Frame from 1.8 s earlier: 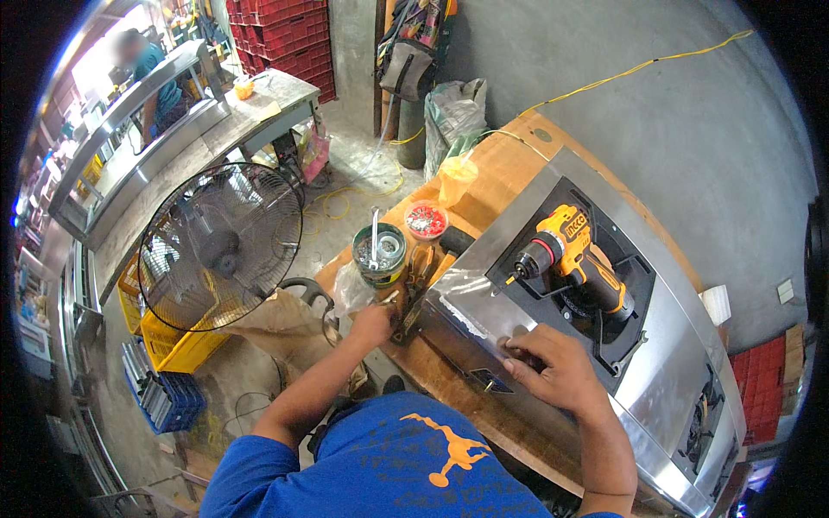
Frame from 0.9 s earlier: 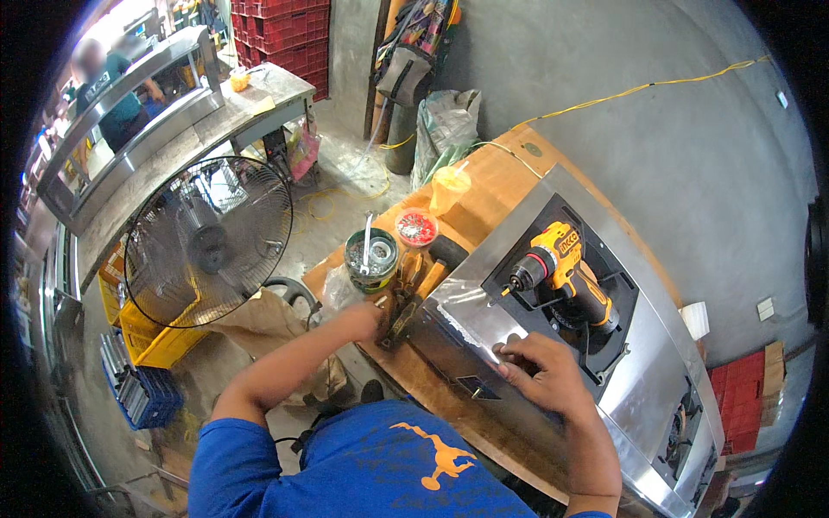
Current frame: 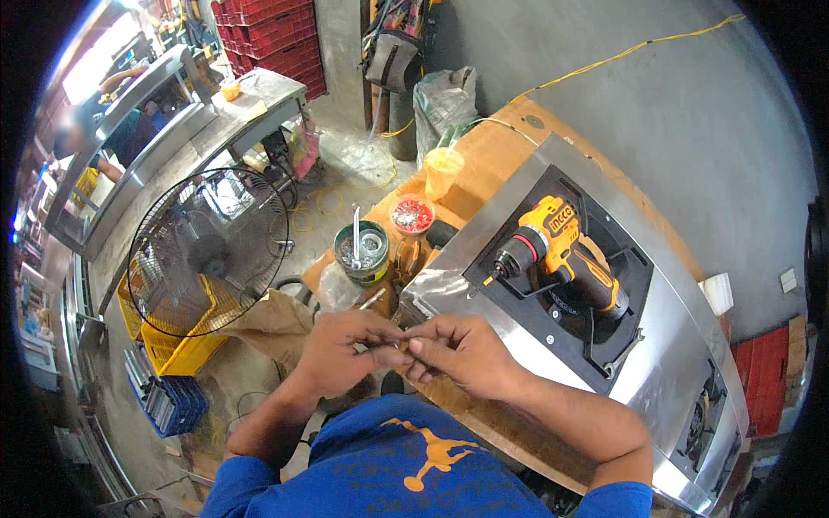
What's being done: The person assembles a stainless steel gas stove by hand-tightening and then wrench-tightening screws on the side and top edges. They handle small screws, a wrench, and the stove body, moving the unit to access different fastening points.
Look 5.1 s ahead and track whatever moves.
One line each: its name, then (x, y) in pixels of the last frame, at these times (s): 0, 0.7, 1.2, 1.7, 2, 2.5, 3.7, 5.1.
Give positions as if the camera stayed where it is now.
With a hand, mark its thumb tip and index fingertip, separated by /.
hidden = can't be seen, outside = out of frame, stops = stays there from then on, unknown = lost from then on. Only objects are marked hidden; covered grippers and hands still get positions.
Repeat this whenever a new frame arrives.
left hand: (395, 352)/(396, 334) (404, 338)/(395, 323) (403, 335)/(398, 323) (401, 332)/(397, 322) (398, 333)/(401, 319) (401, 334)/(395, 319) (402, 335)/(413, 331) (399, 335)/(399, 328)
right hand: (413, 345)/(401, 346) (420, 331)/(408, 322) stops

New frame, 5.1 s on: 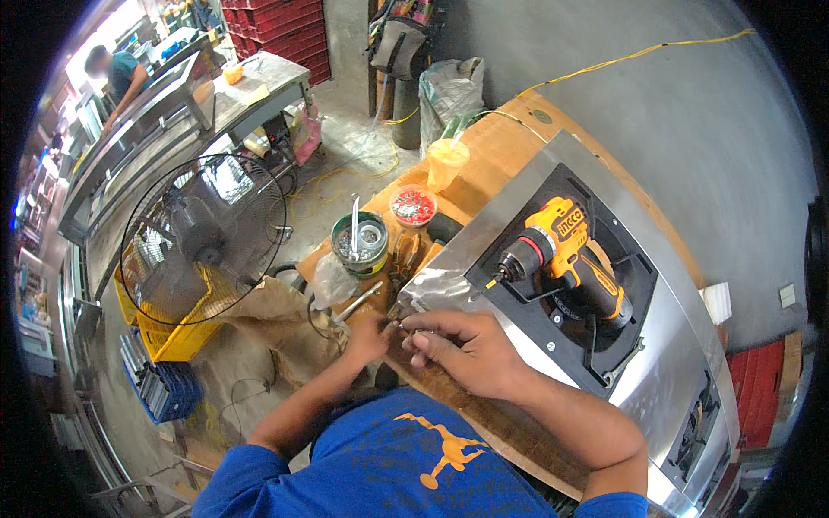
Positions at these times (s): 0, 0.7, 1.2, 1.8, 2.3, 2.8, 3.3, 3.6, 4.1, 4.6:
left hand: (395, 329)/(395, 322) (373, 301)/(372, 295) (380, 302)/(378, 299) (409, 320)/(402, 315) (397, 308)/(398, 307) (372, 284)/(373, 283) (363, 280)/(368, 278) (369, 289)/(372, 285) (379, 295)/(377, 283) (377, 291)/(379, 291)
right hand: (416, 341)/(405, 328) (420, 338)/(408, 326) (422, 335)/(413, 323) (446, 294)/(440, 280) (590, 345)/(588, 328) (665, 367)/(668, 363) (666, 376)/(670, 366) (694, 368)/(695, 363) (702, 370)/(700, 367) (703, 368)/(701, 368)

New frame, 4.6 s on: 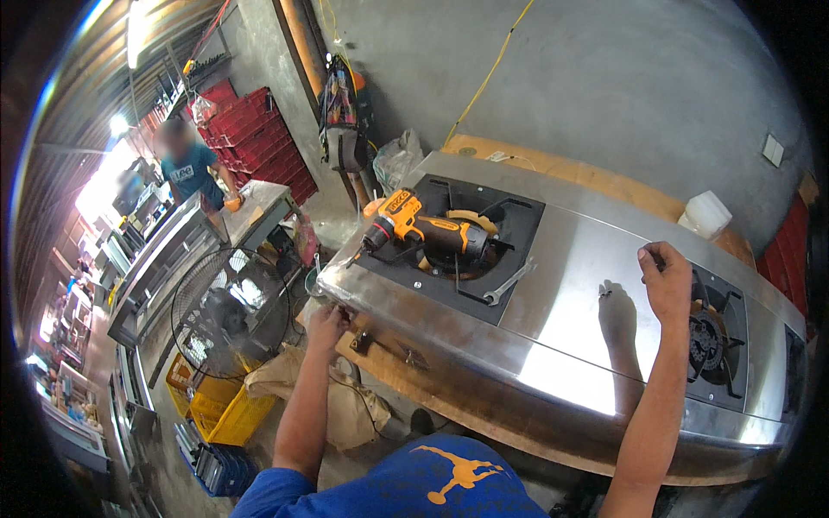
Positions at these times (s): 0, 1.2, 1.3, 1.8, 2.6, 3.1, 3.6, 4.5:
silver combination wrench: (320, 276) (320, 276) (320, 276) (320, 276) (320, 276) (319, 275) (312, 319) (336, 343)
left hand: (337, 309)/(340, 310) (434, 376)/(418, 354) (437, 374)/(424, 353) (423, 375)/(413, 354) (387, 360)/(382, 355) (321, 257)/(317, 260) (296, 318)/(299, 320) (328, 366)/(337, 372)
right hand: (643, 253)/(647, 256) (634, 262)/(637, 266) (632, 262)/(635, 266) (656, 244)/(660, 249) (675, 268)/(689, 261) (671, 270)/(677, 277) (673, 267)/(680, 272) (348, 322)/(341, 331)

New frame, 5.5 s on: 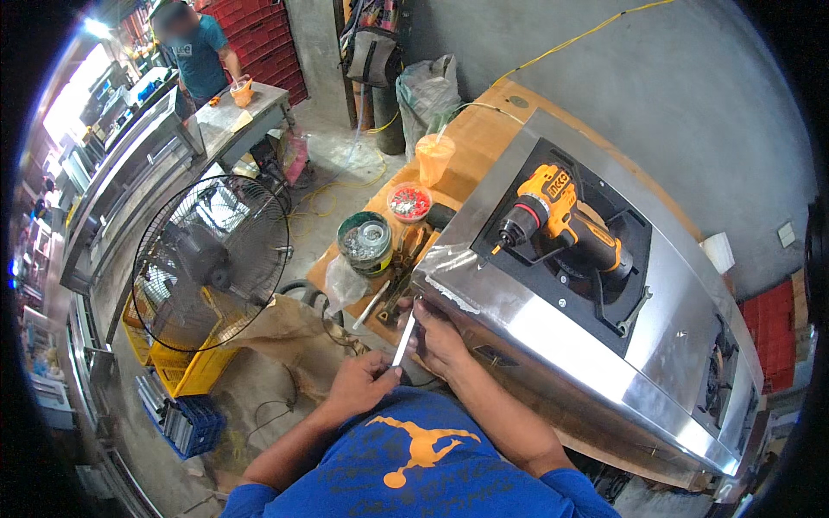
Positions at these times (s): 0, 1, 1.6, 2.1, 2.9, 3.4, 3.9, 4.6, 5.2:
silver combination wrench: (405, 338) (387, 329) (396, 331) (401, 339) (407, 335) (427, 335) (412, 326) (384, 311) (430, 329)
left hand: (398, 372)/(392, 370) (352, 334)/(381, 361) (370, 347)/(375, 369) (400, 367)/(384, 367) (393, 362)/(405, 378) (434, 368)/(441, 364) (414, 339)/(413, 325) (357, 309)/(360, 298) (433, 357)/(441, 360)
right hand: (418, 301)/(398, 307) (417, 300)/(398, 299) (428, 305)/(405, 302) (415, 309)/(408, 313) (414, 308)/(402, 319) (427, 311)/(424, 318) (424, 313)/(418, 317) (436, 339)/(433, 335) (430, 320)/(433, 318)

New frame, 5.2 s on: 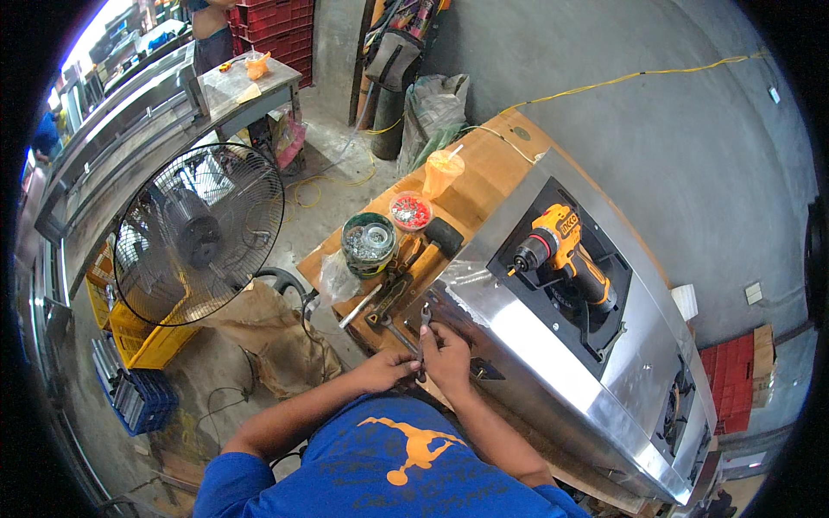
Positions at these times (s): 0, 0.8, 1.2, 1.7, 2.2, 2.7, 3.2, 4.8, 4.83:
silver combination wrench: (424, 337) (395, 284) (401, 334) (410, 338) (382, 272) (413, 342) (403, 327) (446, 385) (442, 386)
left hand: (418, 364)/(423, 369) (371, 277)/(367, 267) (376, 334)/(378, 332) (413, 347)/(414, 348) (345, 267)/(342, 258) (410, 352)/(409, 353) (394, 317)/(388, 312) (407, 329)/(401, 326) (407, 331)/(400, 329)
right hand: (425, 328)/(424, 327) (428, 336)/(430, 328) (409, 343)/(407, 342) (420, 327)/(417, 333) (410, 329)/(407, 328) (423, 326)/(414, 332) (422, 325)/(415, 324) (444, 375)/(445, 371) (438, 373)/(440, 369)

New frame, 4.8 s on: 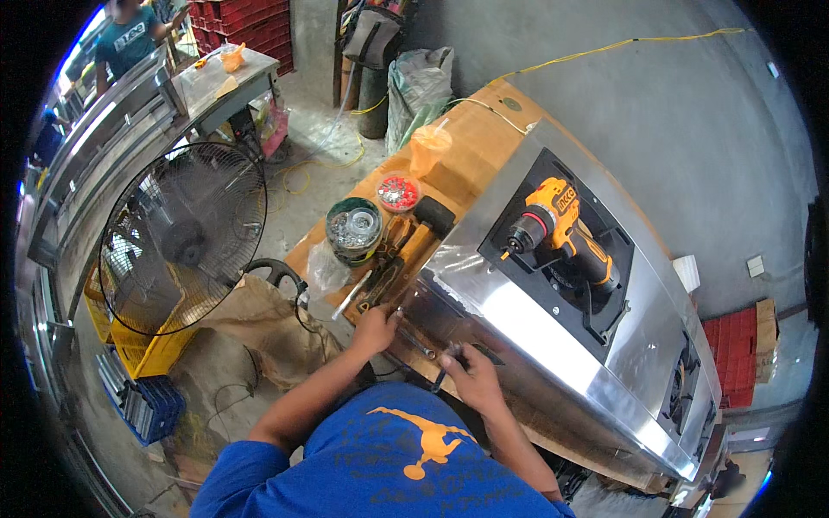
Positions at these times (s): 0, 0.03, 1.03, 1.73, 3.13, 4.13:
silver combination wrench: (444, 369) (440, 369) (412, 318) (417, 336) stops
right hand: (441, 359)/(442, 354) (436, 357)/(438, 352) (411, 336)/(419, 316) (425, 354)/(429, 349) stops

